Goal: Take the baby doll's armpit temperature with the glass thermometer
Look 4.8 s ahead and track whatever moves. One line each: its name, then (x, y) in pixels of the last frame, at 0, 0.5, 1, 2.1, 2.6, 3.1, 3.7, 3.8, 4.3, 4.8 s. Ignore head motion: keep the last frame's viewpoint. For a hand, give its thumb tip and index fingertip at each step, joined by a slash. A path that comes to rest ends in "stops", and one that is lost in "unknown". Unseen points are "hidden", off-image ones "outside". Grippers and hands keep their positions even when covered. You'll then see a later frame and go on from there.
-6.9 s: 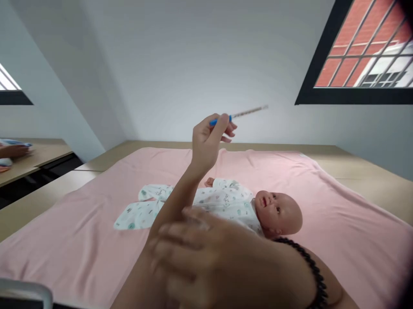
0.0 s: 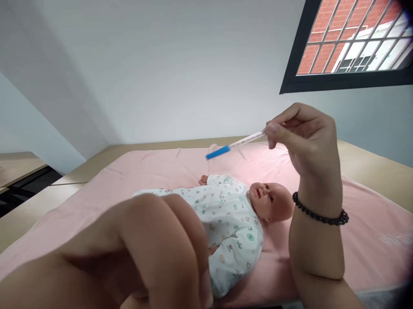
glass thermometer with blue end: (239, 143) (252, 176) (250, 181) stops
right hand: (265, 129)/(272, 130) (260, 163)/(256, 162) (251, 182)/(245, 175) (246, 199)/(245, 195) (244, 194)/(243, 196) (240, 196)/(237, 202) (239, 193)/(238, 193) (232, 195)/(230, 192) (228, 202)/(225, 203) (228, 203)/(227, 202)

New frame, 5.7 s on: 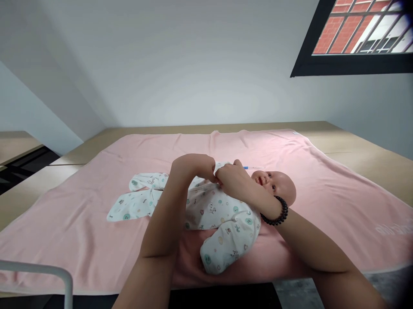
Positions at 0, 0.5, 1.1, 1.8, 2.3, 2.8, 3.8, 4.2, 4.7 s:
left hand: (216, 183)/(206, 182) (211, 184)/(207, 183) (209, 177)/(198, 177) (213, 169)/(207, 162) (214, 170)/(211, 162) (214, 170)/(210, 164) (205, 187)/(204, 180) (207, 194)/(210, 187) (198, 190)/(204, 188)
right hand: (229, 181)/(225, 186) (227, 186)/(226, 193) (223, 181)/(220, 181) (207, 194)/(207, 196) (210, 189)/(212, 192) (209, 190)/(208, 194) (225, 191)/(220, 183) (239, 183)/(236, 182) (246, 194)/(246, 192)

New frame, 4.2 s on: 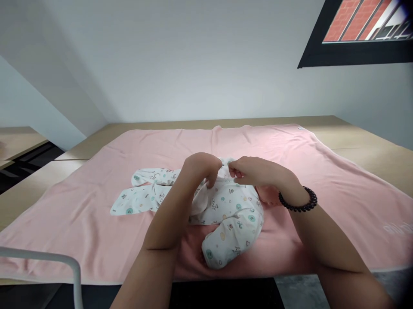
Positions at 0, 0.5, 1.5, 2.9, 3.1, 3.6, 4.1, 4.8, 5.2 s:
white patterned baby shirt: (223, 200) (222, 201) (223, 212) stops
left hand: (208, 189)/(212, 182) (199, 185)/(205, 183) (208, 183)/(212, 178) (211, 165)/(212, 166) (205, 166)/(210, 165) (192, 155)/(195, 156) (191, 155)/(197, 152) (217, 169)/(222, 161) (220, 170)/(226, 162)
right hand: (241, 179)/(239, 178) (249, 190)/(248, 189) (243, 186)/(243, 182) (231, 176)/(242, 175) (241, 173)/(247, 172) (250, 150)/(246, 154) (246, 154)/(243, 143) (256, 164)/(260, 166) (258, 168)/(261, 168)

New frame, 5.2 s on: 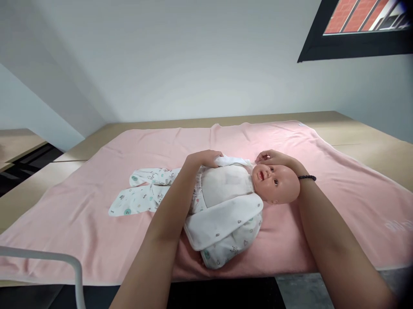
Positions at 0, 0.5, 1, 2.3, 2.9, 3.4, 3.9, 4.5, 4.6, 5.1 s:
glass thermometer with blue end: hidden (242, 143) (238, 158) hidden (243, 161) (238, 161) (238, 159) (232, 161) hidden hidden
left hand: (218, 169)/(224, 160) (221, 164)/(223, 157) (219, 161)/(222, 153) (220, 164)/(221, 153) (219, 158)/(222, 149) stops
right hand: (257, 166)/(260, 166) (256, 142)/(248, 141) (248, 153)/(243, 155) (251, 168)/(247, 171) (261, 163)/(255, 166) (256, 164)/(253, 169) (259, 156)/(254, 160) (247, 161)/(242, 164) (246, 162)/(242, 164) (248, 165)/(243, 168)

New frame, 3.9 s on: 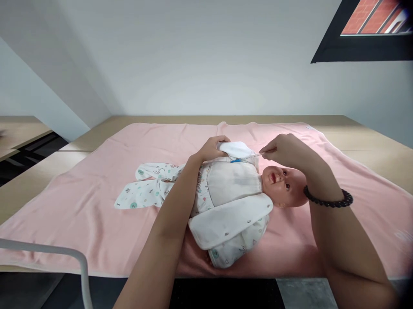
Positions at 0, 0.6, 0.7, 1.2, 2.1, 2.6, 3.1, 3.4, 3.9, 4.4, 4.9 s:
white patterned baby shirt: (228, 208) (229, 207) (229, 207) (229, 207) (227, 205) (225, 207) (227, 205) (228, 203) (228, 203) (227, 201) (223, 201)
left hand: (227, 155)/(230, 146) (229, 156)/(230, 147) (229, 156)/(230, 147) (228, 156)/(228, 148) (229, 158)/(225, 160) (225, 161)/(216, 161) unknown
right hand: (269, 156)/(264, 160) (257, 161)/(251, 163) (255, 161)/(251, 164) (257, 165)/(252, 168) (267, 155)/(259, 149) (270, 152)/(252, 156) (275, 158)/(256, 152) (279, 161)/(265, 167) (261, 185)/(248, 177) (257, 190)/(249, 187) (232, 207)/(234, 213)

